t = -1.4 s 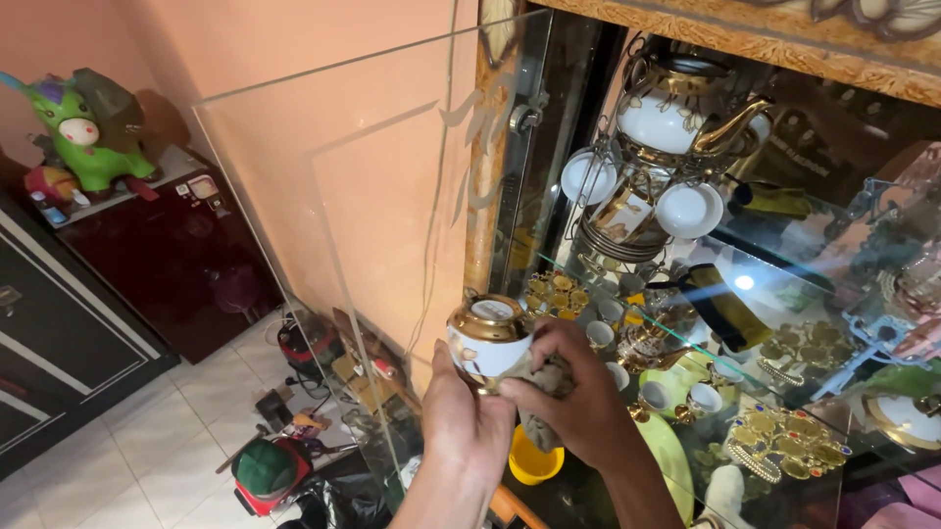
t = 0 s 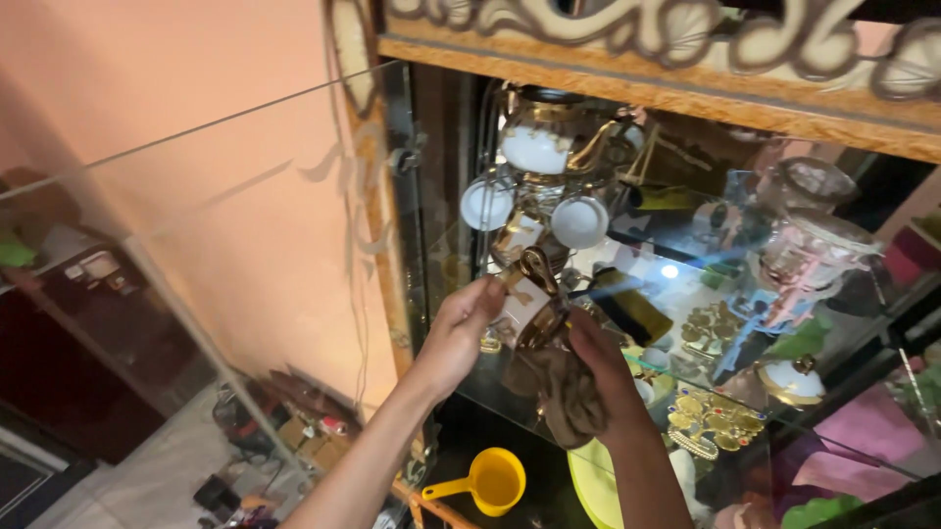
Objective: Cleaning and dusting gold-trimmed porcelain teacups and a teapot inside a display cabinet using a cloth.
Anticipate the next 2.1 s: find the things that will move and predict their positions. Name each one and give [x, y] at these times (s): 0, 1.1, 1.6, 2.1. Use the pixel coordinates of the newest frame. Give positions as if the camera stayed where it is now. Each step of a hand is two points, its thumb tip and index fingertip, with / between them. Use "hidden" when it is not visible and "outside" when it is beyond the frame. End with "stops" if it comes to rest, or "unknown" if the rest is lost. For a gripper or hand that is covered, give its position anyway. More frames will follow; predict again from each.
white gold-trimmed porcelain teacup: [526, 303] [581, 236] [572, 238] [572, 238]
grey-brown cleaning cloth: [562, 389] [604, 305] [593, 306] [583, 311]
left hand: [500, 293]/[515, 301] [601, 240]/[603, 247] [576, 264]/[571, 250] [492, 282]/[484, 277]
right hand: [577, 332]/[554, 309] [621, 251]/[606, 253] [609, 256]/[596, 255] [585, 274]/[574, 281]

